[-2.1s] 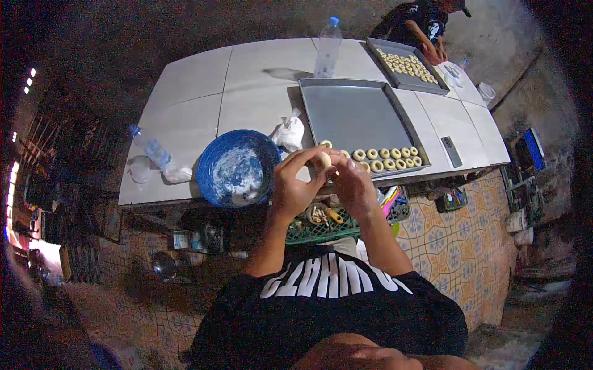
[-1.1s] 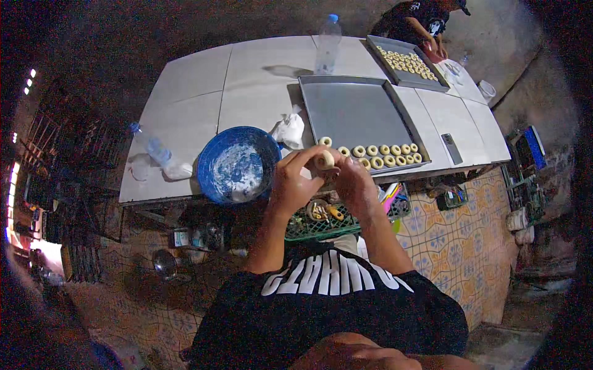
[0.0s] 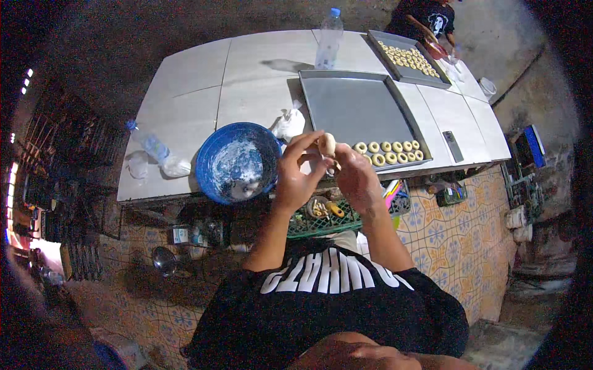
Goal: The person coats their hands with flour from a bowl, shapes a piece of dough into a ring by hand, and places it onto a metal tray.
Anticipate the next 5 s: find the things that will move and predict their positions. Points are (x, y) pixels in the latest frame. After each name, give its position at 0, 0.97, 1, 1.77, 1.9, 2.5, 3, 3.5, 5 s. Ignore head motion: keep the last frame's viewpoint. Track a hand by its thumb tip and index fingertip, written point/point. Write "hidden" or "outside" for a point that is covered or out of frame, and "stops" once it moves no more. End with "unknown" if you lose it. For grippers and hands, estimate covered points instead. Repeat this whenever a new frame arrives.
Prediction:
pale dough ring: (327, 144) (324, 140) (323, 139) (317, 138) (318, 137) (325, 142) (329, 149) (329, 149) (316, 145)
left hand: (328, 154)/(321, 137) (320, 150)/(314, 145) (318, 149)/(312, 144) (316, 142)/(311, 129) (323, 144)/(319, 131) (324, 144)/(329, 139) (321, 142)/(328, 145) (321, 145)/(331, 145) (320, 152)/(322, 135)
right hand: (347, 156)/(330, 147) (323, 169)/(324, 145) (321, 170)/(324, 145) (322, 164)/(318, 143) (332, 160)/(322, 141) (347, 153)/(327, 148) (320, 174)/(318, 157) (335, 168)/(320, 152) (333, 166)/(317, 151)

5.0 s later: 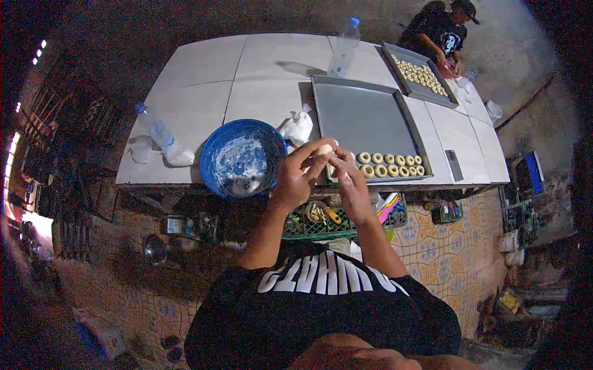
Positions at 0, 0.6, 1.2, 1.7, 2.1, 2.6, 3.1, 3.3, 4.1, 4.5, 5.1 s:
pale dough ring: (324, 150) (324, 158) (316, 160) (318, 158) (321, 162) (346, 166) (376, 157) (376, 158) (382, 165) (395, 162) (410, 154)
left hand: (327, 157)/(330, 141) (324, 167)/(332, 147) (315, 160)/(323, 150) (317, 161)/(323, 148) (323, 175)/(330, 152) (347, 165)/(354, 161) (372, 163)/(373, 151) (373, 162)/(370, 153) (377, 160)/(382, 161) (392, 161)/(394, 160) (402, 151)/(407, 152)
right hand: (338, 172)/(324, 156) (369, 159)/(326, 156) (340, 169)/(320, 160) (345, 171)/(318, 160) (368, 156)/(322, 159) (338, 192)/(345, 172) (369, 180)/(373, 163) (380, 174)/(379, 160) (386, 169)/(381, 162) (398, 167)/(393, 160) (416, 166)/(417, 156)

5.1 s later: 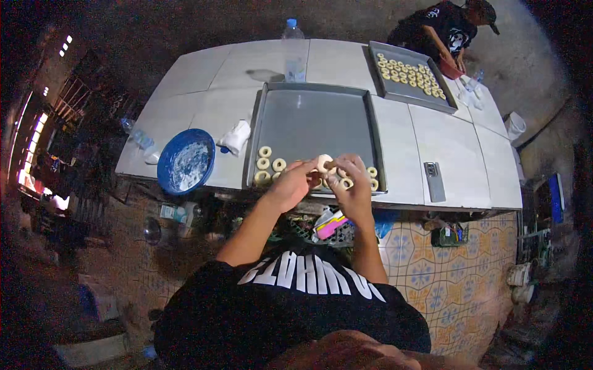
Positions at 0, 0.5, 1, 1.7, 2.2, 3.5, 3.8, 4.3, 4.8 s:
pale dough ring: (324, 164) (327, 154) (309, 147) (318, 149) (322, 145) (314, 142) (324, 144) (321, 149) (325, 152)
left hand: (313, 159)/(324, 161) (318, 173)/(320, 155) (311, 153)/(306, 150) (305, 153)/(317, 148) (315, 153)/(324, 148) (307, 141)/(321, 144) (321, 154)/(319, 148) (321, 161)/(323, 135) (325, 165)/(323, 141)
right hand: (328, 178)/(333, 166) (327, 162)/(333, 152) (311, 169)/(312, 150) (327, 155)/(321, 153) (338, 143)/(324, 144) (321, 149)/(316, 150) (327, 148)/(324, 144) (334, 148)/(328, 149) (338, 149)/(329, 150)

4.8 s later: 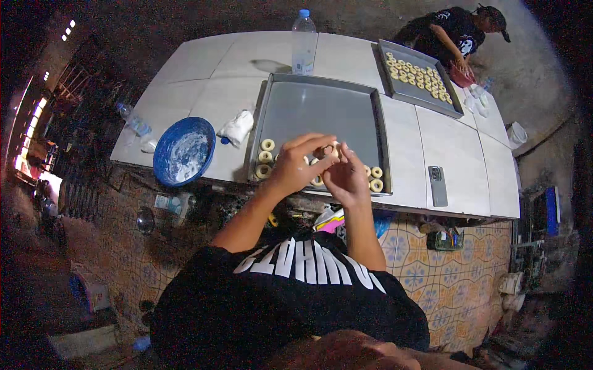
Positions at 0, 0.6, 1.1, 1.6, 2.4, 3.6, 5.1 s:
pale dough ring: (332, 150) (327, 152) (322, 151) (317, 152) (320, 152) (317, 153) (318, 156)
left hand: (332, 163)/(331, 138) (330, 168)/(335, 139) (327, 156)/(322, 134) (323, 165)/(320, 137) (326, 168)/(323, 128) (320, 160)/(325, 141) (324, 164)/(326, 146)
right hand: (345, 147)/(335, 148) (347, 141)/(323, 146) (341, 143)/(316, 144) (338, 144)/(314, 144) (340, 142)/(313, 141) (336, 144)/(314, 143) (336, 144)/(315, 149)

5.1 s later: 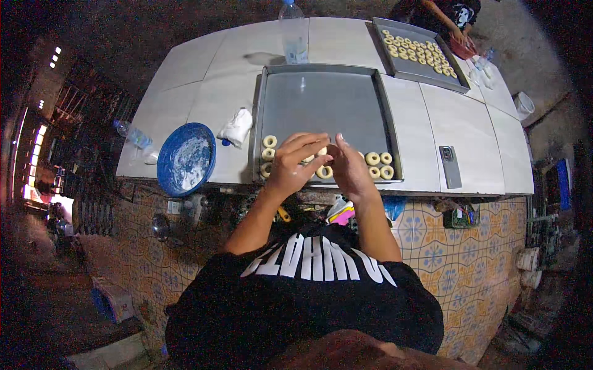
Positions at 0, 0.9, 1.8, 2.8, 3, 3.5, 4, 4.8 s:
pale dough ring: (322, 151) (326, 149) (321, 152) (314, 151) (320, 144) (319, 143) (331, 143) (326, 141)
left hand: (327, 159)/(327, 139) (331, 161)/(331, 137) (327, 160)/(330, 137) (312, 137)/(320, 146) (312, 138)/(318, 146) (313, 142)/(313, 133) (333, 152)/(330, 132) (264, 137)/(270, 130)
right hand: (339, 135)/(318, 143) (345, 135)/(319, 141) (343, 136)/(317, 139) (317, 159)/(316, 146) (320, 153)/(324, 142) (328, 145)/(323, 134) (337, 139)/(331, 135) (324, 140)/(321, 136)

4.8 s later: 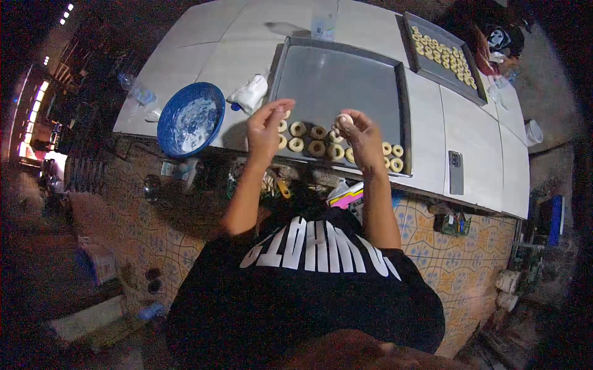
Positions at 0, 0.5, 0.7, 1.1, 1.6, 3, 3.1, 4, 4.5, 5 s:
pale dough ring: (344, 122) (321, 121) (316, 116) (309, 112) (304, 115) stops
left hand: (282, 106)/(289, 100) (275, 123)/(279, 122) (278, 111)/(281, 109) (288, 113)/(290, 108) (284, 113)/(286, 109) stops
right hand: (342, 120)/(340, 115) (319, 119)/(317, 115) (317, 108)/(312, 114) (312, 111)/(308, 109) (306, 122)/(304, 109) (301, 119)/(297, 109) (296, 116)/(293, 111) (300, 118)/(298, 111) (300, 118)/(299, 112) (300, 114)/(299, 107)

